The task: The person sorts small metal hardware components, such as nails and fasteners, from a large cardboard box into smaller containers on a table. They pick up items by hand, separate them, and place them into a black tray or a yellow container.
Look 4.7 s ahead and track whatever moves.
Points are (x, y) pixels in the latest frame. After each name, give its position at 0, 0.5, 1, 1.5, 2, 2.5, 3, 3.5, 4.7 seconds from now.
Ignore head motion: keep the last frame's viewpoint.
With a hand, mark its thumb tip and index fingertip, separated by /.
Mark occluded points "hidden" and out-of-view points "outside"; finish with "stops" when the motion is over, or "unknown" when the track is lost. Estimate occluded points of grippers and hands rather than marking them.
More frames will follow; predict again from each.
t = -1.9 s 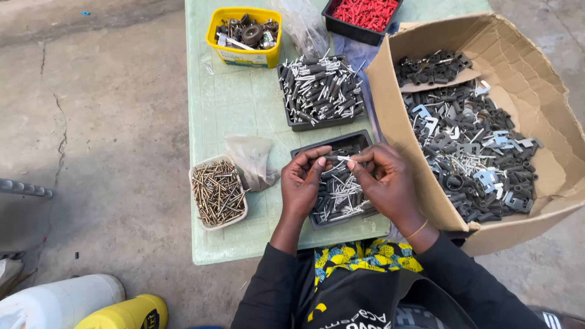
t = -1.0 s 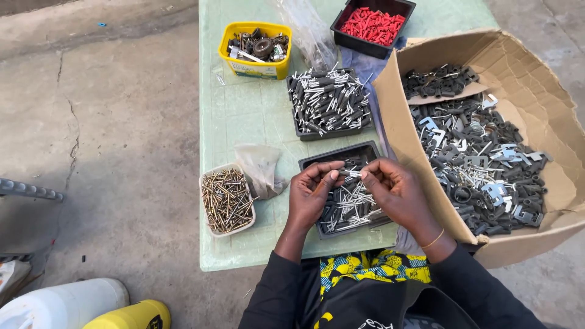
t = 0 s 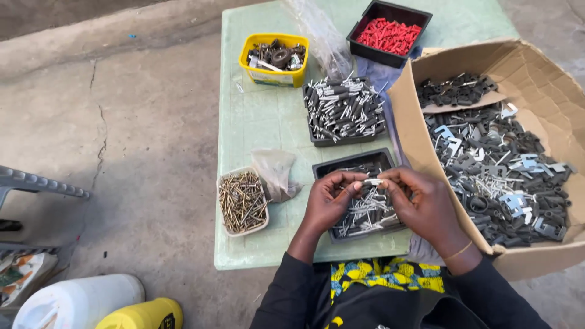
small bunch of silver nails with black sleeves: (366, 183) (369, 185) (367, 187) (324, 182) (324, 188) (336, 196) (350, 195) (353, 200) (358, 211)
left hand: (361, 183)/(365, 174) (368, 188)/(367, 175) (360, 190)/(362, 179) (321, 186)/(320, 179) (328, 191)/(322, 174) (333, 198)/(332, 186) (347, 200)/(345, 186) (352, 208)/(350, 192) (355, 211)/(356, 199)
right hand: (385, 184)/(379, 179) (390, 185)/(384, 190) (385, 182)/(380, 188) (348, 200)/(346, 196) (349, 208)/(348, 193) (360, 188)/(360, 179) (364, 185)/(367, 179) (368, 195)/(374, 192) (369, 209)/(374, 220)

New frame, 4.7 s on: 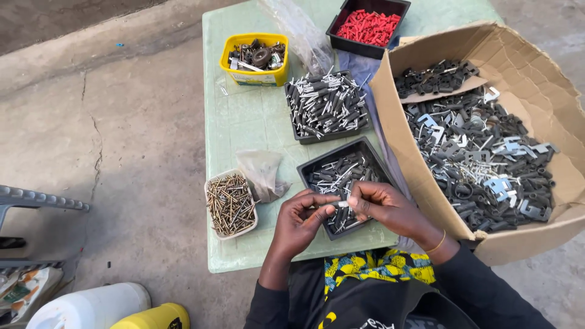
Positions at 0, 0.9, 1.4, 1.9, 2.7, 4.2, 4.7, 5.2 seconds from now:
small bunch of silver nails with black sleeves: (338, 205) (296, 124) (299, 127) hidden hidden hidden hidden hidden
left hand: (334, 205)/(335, 193) (295, 122)/(290, 114) (313, 128)/(291, 115) (303, 153)/(293, 141) (322, 189)/(326, 182) (327, 173)/(327, 169) stops
right hand: (349, 202)/(355, 212) (351, 186)/(349, 189) (350, 187)/(348, 189) (356, 184)/(355, 173) (343, 183)/(342, 183) (351, 188)/(349, 184) (365, 173)/(359, 164) (343, 192)/(346, 188)

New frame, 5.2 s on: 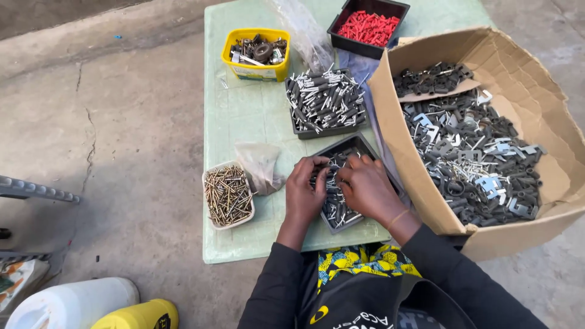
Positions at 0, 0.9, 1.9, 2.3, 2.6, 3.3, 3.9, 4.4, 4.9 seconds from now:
right hand: (341, 187)/(344, 183) (359, 169)/(359, 166) (340, 180)/(341, 179) (360, 159)/(357, 153) (344, 169)/(341, 168) (336, 181)/(335, 170) (354, 164)/(352, 158) (349, 170)/(350, 167) (349, 172)/(346, 165)

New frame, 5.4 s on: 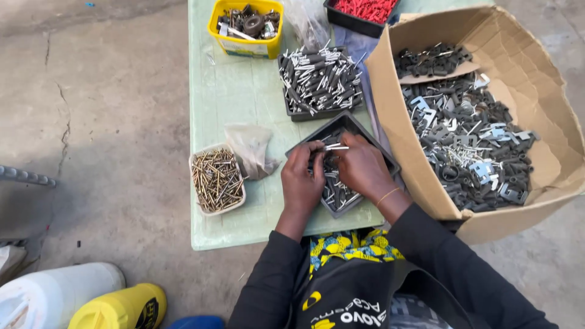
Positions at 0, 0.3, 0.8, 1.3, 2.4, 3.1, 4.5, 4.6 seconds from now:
right hand: (336, 161)/(339, 160) (343, 150)/(339, 143) (340, 140)/(342, 136) (346, 145)/(347, 142) (336, 176)/(339, 172) (342, 146)/(344, 138) (356, 143)/(355, 142) (361, 135)/(361, 135)

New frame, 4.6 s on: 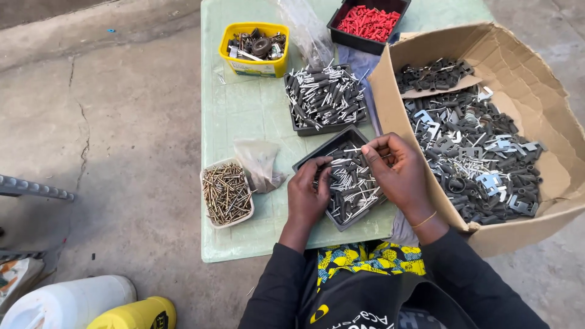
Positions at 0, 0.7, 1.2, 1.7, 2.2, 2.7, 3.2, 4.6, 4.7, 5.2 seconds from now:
small bunch of silver nails with black sleeves: (335, 163) (342, 162) (340, 169) (337, 169) (344, 167) (347, 168) (349, 172) (304, 131) (289, 120) (298, 115)
single silver nail with black sleeve: (351, 150) (350, 160) (370, 165) (347, 171) hidden hidden hidden hidden hidden hidden
left hand: (329, 167)/(330, 161) (339, 170)/(341, 158) (345, 171)/(338, 164) (335, 167)/(333, 165) (339, 170)/(339, 163) (343, 172)/(342, 163) (351, 177)/(347, 168) (303, 143)/(296, 141) (291, 125)/(285, 125) (306, 123)/(286, 108)
right hand: (365, 148)/(365, 148) (352, 160)/(352, 154) (369, 147)/(373, 142) (352, 166)/(352, 157) (375, 161)/(366, 154) (364, 166)/(361, 161) (367, 170)/(366, 167) (361, 171)/(363, 150) (352, 178)/(352, 157) (357, 179)/(355, 158)

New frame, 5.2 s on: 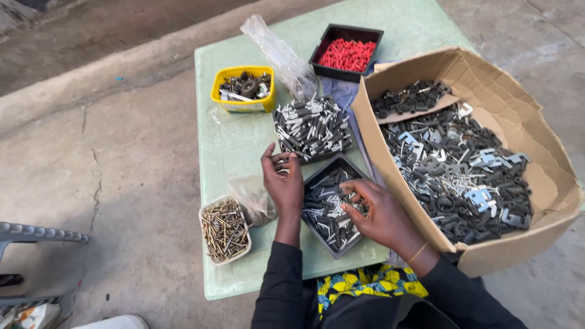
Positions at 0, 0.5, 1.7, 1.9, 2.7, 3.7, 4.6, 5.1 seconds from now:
left hand: (294, 157)/(273, 145) (313, 208)/(317, 195) (331, 212)/(324, 208) (315, 200)/(309, 197) (317, 191)/(317, 185) (319, 193)/(319, 188) stops
right hand: (346, 208)/(341, 188) (352, 202)/(346, 193) (352, 202)/(350, 196) (353, 202)/(350, 197) (336, 191)/(337, 189) (346, 210)/(343, 208) (337, 217)/(337, 213) (348, 196)/(348, 197)

